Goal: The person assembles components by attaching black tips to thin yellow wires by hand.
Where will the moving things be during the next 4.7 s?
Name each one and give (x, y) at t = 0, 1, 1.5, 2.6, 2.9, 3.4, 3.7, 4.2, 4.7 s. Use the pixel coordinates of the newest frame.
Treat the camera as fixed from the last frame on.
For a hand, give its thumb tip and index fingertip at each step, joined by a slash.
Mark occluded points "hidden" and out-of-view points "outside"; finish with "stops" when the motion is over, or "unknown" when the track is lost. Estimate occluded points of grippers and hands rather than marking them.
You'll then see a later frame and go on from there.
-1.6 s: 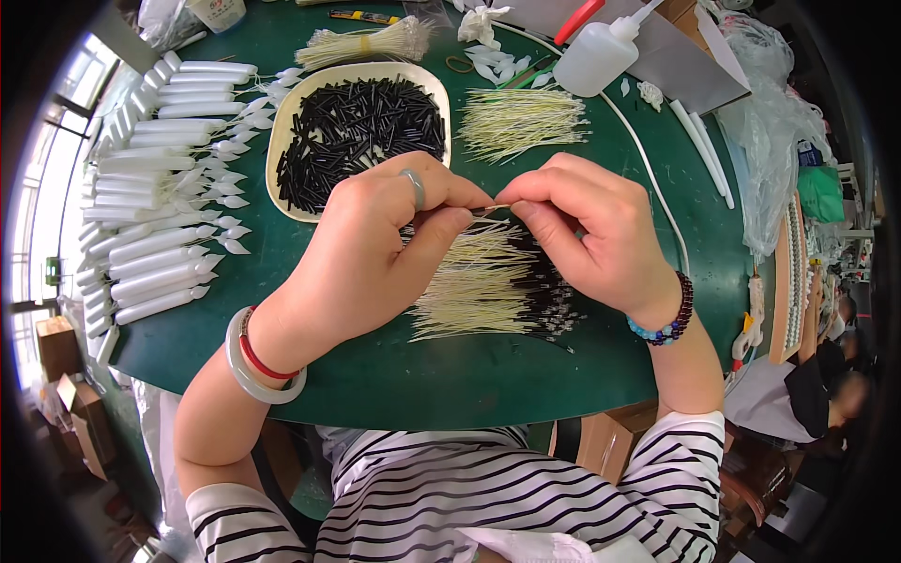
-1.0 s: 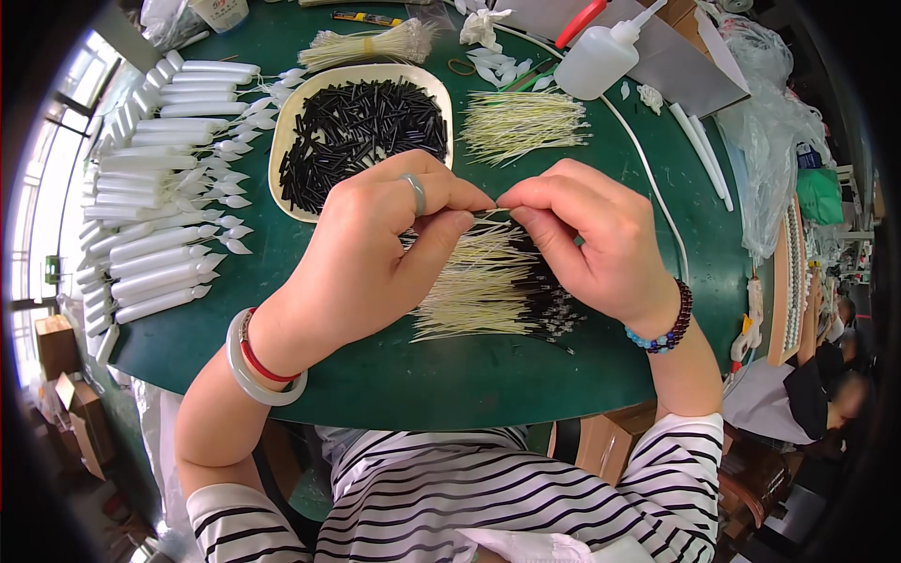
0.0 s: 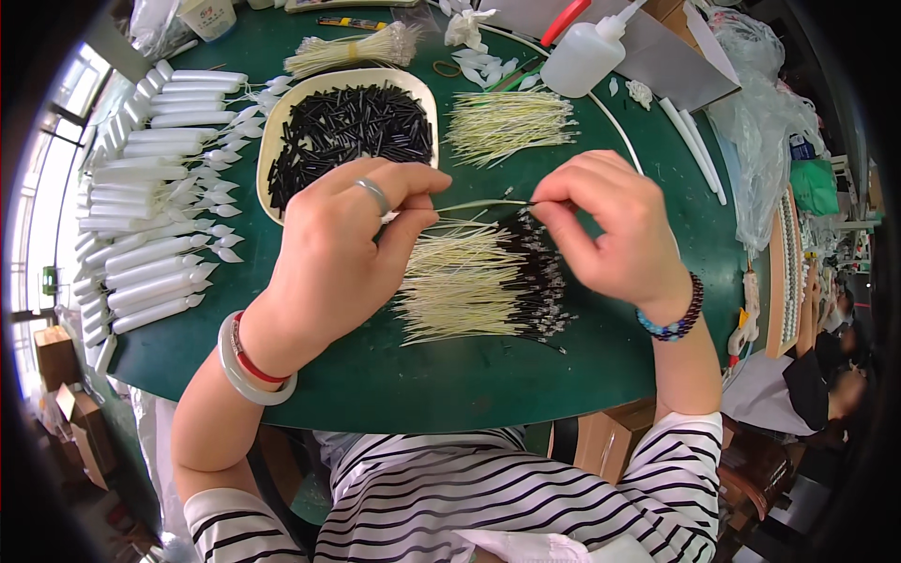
thin yellow wire: (481, 204) (458, 221) hidden hidden hidden hidden hidden hidden hidden
thin yellow wire: hidden hidden (534, 149) (492, 204) (485, 210) (492, 211) (506, 208) (500, 203) (493, 211)
left hand: (416, 209)/(431, 181) (392, 193)/(390, 181) (358, 166)/(362, 161) (443, 222)/(466, 205) (441, 225)/(464, 210) (438, 213)/(460, 187) (427, 209)/(453, 184) (435, 223)/(463, 201) (437, 226)/(459, 208)
right hand: (539, 212)/(542, 202) (547, 144)/(560, 141) (560, 150)/(552, 134) (518, 212)/(499, 193) (531, 214)/(500, 195) (511, 229)/(517, 207) (518, 209)/(512, 200) (516, 213)/(503, 199) (513, 216)/(500, 204)

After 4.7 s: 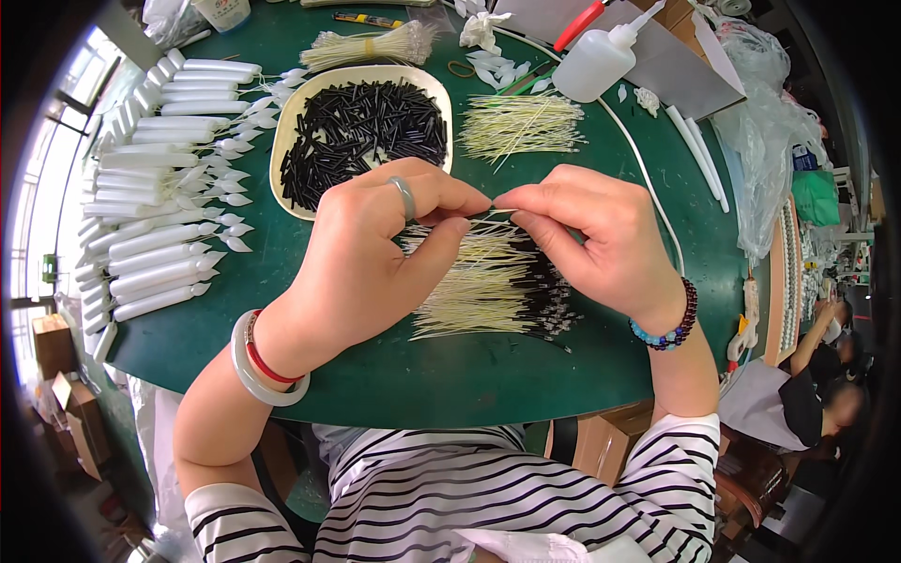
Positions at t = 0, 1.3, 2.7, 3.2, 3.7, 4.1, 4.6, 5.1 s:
thin yellow wire: (503, 211) (487, 216) (462, 218) hidden hidden hidden hidden hidden
thin yellow wire: hidden hidden hidden (534, 147) (511, 181) (508, 211) (499, 216) (497, 218)
left hand: (449, 223)/(472, 207) (460, 219)/(483, 194) (379, 180)/(382, 167) (394, 175)/(390, 169) (407, 175)/(402, 171) (451, 225)/(475, 205) (451, 228)/(478, 210) (449, 219)/(474, 198)
right hand: (523, 217)/(511, 204) (501, 241)/(504, 221) (554, 132)/(548, 115) (560, 155)/(556, 149) (531, 191)/(525, 179) (527, 214)/(516, 206) (520, 223)/(515, 207) (525, 240)/(534, 218)

